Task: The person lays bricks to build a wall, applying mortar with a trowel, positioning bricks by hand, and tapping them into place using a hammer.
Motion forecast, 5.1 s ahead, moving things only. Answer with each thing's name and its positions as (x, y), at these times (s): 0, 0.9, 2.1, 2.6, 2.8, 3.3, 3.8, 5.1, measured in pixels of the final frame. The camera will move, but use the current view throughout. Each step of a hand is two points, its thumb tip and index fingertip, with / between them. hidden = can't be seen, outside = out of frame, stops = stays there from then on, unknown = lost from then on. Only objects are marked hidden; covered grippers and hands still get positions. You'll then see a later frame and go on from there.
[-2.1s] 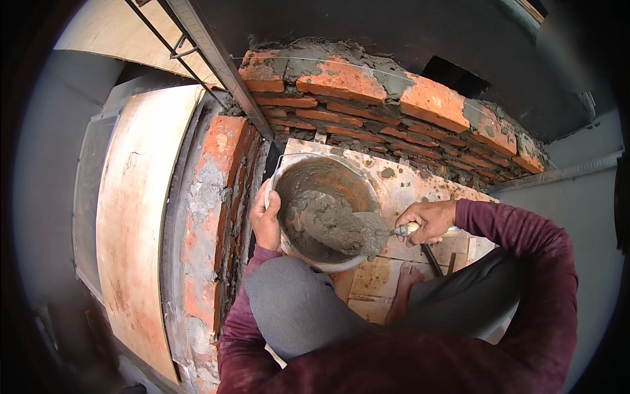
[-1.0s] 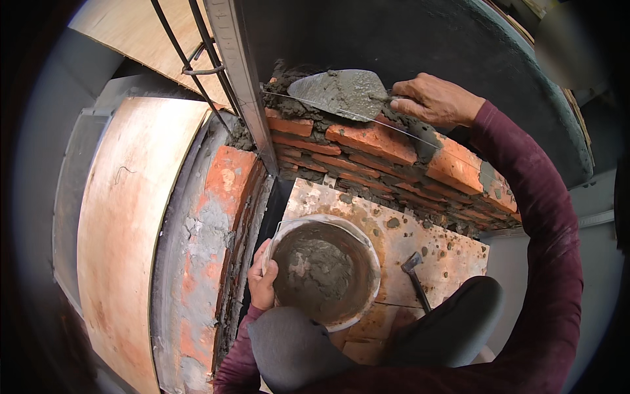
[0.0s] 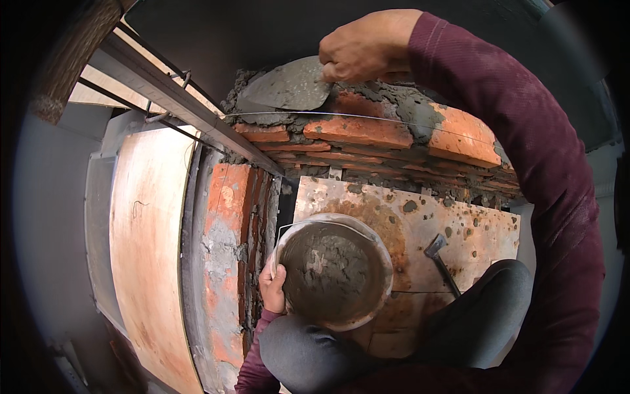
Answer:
steel trowel with pale wooden handle: (298, 84) (384, 250) (386, 248) (368, 270) (374, 271) (404, 91) (441, 78) (403, 126)
orange mortar bucket with white rim: (333, 272) (350, 264) (370, 263) (353, 256) (341, 246) (319, 240) (317, 241) (331, 237)
left hand: (282, 263)/(285, 247) (317, 234)/(319, 212) (360, 244)/(357, 218) (330, 236)/(322, 213) (299, 236)/(291, 214) (267, 243)/(268, 225) (266, 242)/(271, 225) (281, 222)/(287, 206)
right hand: (332, 67)/(358, 69) (436, 252)/(437, 236) (411, 264)/(408, 257) (394, 288)/(380, 271) (405, 286)/(395, 281) (458, 147)/(461, 134) (487, 152)/(499, 145) (429, 159)/(431, 151)

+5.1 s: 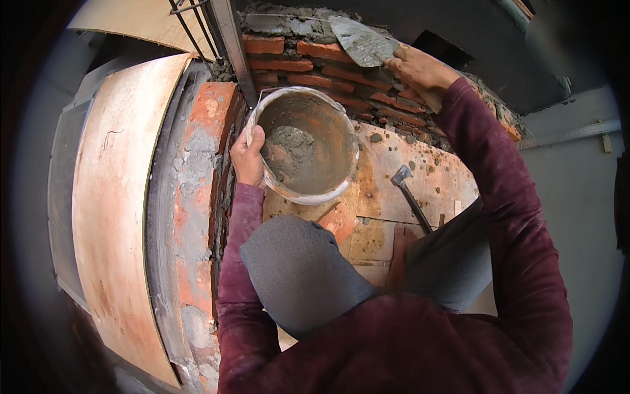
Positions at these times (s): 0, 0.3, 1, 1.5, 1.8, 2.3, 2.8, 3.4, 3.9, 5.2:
steel trowel with pale wooden handle: (369, 47) (346, 129) (343, 144) (348, 170) (335, 189) (347, 145) outside (294, 47) (320, 37) (326, 156)
orange mortar bucket with white rim: (303, 145) (317, 151) (337, 151) (354, 166) (346, 165) (293, 157) (286, 158) (290, 151) (288, 153) (327, 159)
left hand: (258, 127)/(263, 119) (280, 115)/(284, 106) (325, 115)/(321, 102) (347, 141)/(343, 124) (337, 145)/(328, 127) (242, 160)/(243, 148) (235, 165)/(238, 156) (244, 152)/(245, 143) (249, 156)/(246, 145) (311, 123)/(305, 112)
right hand: (390, 69)/(390, 69) (387, 156)/(388, 145) (369, 170)/(370, 162) (373, 194)/(369, 189) (362, 209)/(352, 201) (396, 169)/(382, 163) (344, 14)/(341, 10) (332, 77)/(345, 73) (342, 50)/(359, 61) (365, 148)/(358, 139)

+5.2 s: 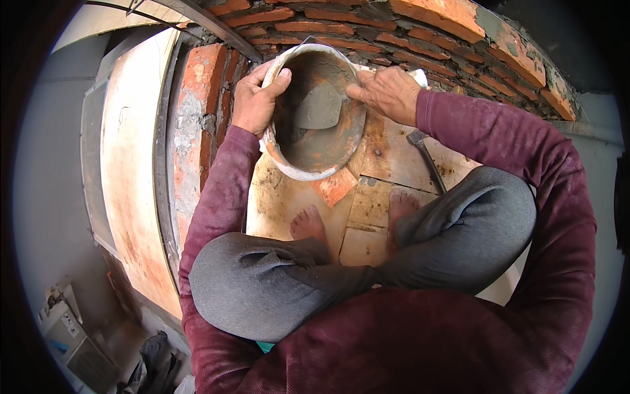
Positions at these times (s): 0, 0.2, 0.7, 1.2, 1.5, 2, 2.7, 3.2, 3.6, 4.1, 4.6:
steel trowel with pale wooden handle: (323, 106) (329, 112) (321, 138) (349, 65) (358, 39) (365, 29) (298, 118) (302, 140) (296, 150) (325, 62) (338, 35)
orange mortar bucket with white rim: (314, 111) (316, 112) (298, 115) (261, 147) (265, 147) (266, 147) (286, 131) (280, 134) (279, 134) (260, 150) (266, 150)
left hand: (288, 73)/(288, 61) (294, 76)/(292, 61) (255, 96)/(252, 85) (205, 156)/(211, 147) (210, 155)/(214, 146) (213, 155)/(217, 145) (245, 110)/(243, 101) (245, 115)/(240, 105) (238, 122)/(233, 112) (205, 166)/(211, 159) (217, 163)/(218, 154)
right hand: (371, 98)/(363, 87) (364, 96)/(353, 89) (366, 139)/(350, 124) (381, 94)/(380, 72) (370, 59)/(369, 53) (393, 64)/(393, 55) (327, 103)/(323, 95) (331, 135)/(321, 126) (339, 145)/(321, 137) (355, 86)/(353, 70) (359, 49)/(356, 53)

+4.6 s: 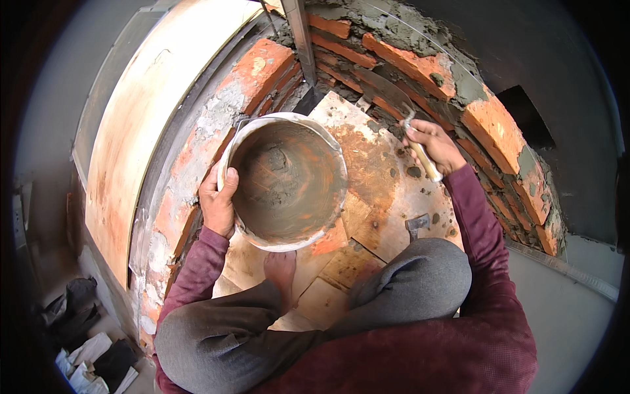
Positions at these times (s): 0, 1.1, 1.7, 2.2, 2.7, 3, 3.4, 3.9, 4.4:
steel trowel with pale wooden handle: (397, 106) (336, 196) (359, 140) (348, 174) (344, 150) (353, 155) (332, 206) (324, 208) (496, 36)
orange mortar bucket with white rim: (283, 181) (329, 180) (343, 187) (338, 206) (334, 189) (343, 202) (344, 210) (328, 189) (292, 173)
left hand: (233, 170)/(235, 159) (296, 124)/(301, 110) (335, 129)/(336, 114) (322, 146)/(328, 124) (299, 131)/(304, 114) (333, 142)/(335, 123) (343, 168)/(344, 145) (293, 149)/(297, 131) (239, 145)/(253, 138)
right hand: (408, 129)/(403, 130) (370, 206)/(379, 203) (381, 185)/(387, 167) (373, 217)/(371, 201) (370, 197)/(375, 182) (365, 208)/(372, 201) (361, 250)/(360, 240) (362, 243)/(346, 232) (514, 141)/(508, 113)

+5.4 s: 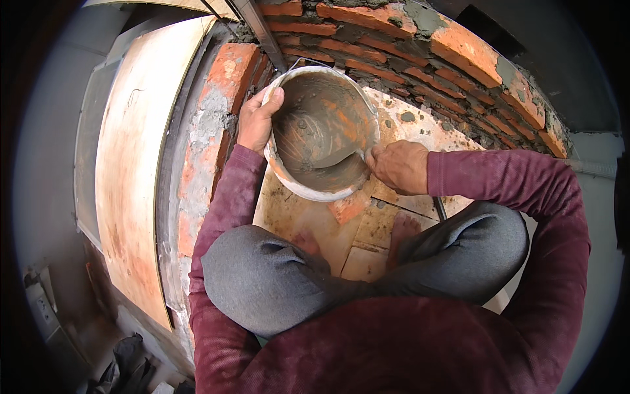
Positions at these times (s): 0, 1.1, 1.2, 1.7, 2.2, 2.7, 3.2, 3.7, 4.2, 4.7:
steel trowel with pale wooden handle: (342, 156) (349, 130) (344, 142) (360, 169) outside (466, 63) (313, 33) (392, 60) (555, 232) (562, 365)
orange mortar bucket with white rim: (321, 133) (340, 139) (339, 139) (353, 143) (416, 152) (414, 143) stops
left hand: (281, 89)/(288, 82) (319, 102)/(315, 87) (322, 105)/(318, 89) (317, 119)/(317, 99) (383, 121)/(382, 109) (267, 293)/(262, 279) unknown
right hand: (377, 165)/(368, 149) (384, 169)/(383, 160) (385, 190)/(389, 182) (408, 197)/(389, 192) (499, 68)/(483, 39) (505, 125)/(503, 124) (385, 41)/(377, 50) (443, 88)/(453, 99) unknown

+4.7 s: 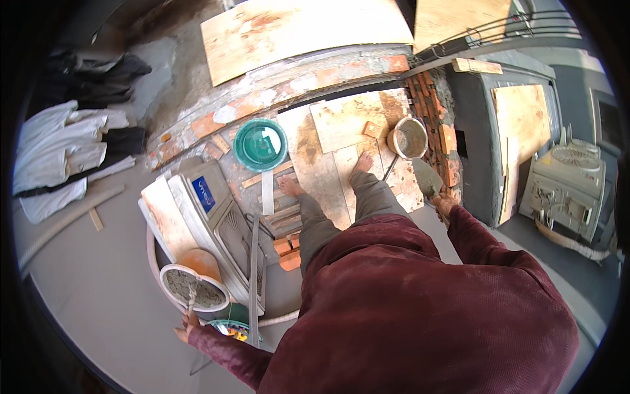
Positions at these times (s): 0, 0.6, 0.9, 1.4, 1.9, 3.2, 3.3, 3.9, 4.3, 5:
steel trowel with pale wooden handle: (430, 183) (420, 201) (423, 201) (409, 170) (410, 218) (387, 126) (386, 127) (395, 137) (413, 137) (460, 129)
orange mortar bucket with white rim: (408, 138) (408, 138) (408, 138) (407, 139) (420, 188) stops
orange mortar bucket with white rim and wire handle: (195, 282) (309, 153) (362, 117) (387, 104) (396, 113) stops
left hand: (173, 320)/(180, 318) (270, 147)/(279, 165) (361, 98)/(358, 106) (390, 87)/(388, 91) (401, 95)/(400, 101) (336, 188)/(331, 181) (335, 187)/(330, 180) (334, 184)/(330, 177) (337, 183)/(334, 175) (348, 177)/(345, 168)
right hand: (432, 202)/(434, 201) (408, 214)/(411, 216) (408, 195)/(407, 198) (403, 155)/(399, 158) (402, 206)/(401, 207) (387, 134)/(387, 134) (385, 133)/(384, 132) (396, 150)/(396, 145) (417, 158)/(417, 153) (452, 145)/(455, 143)

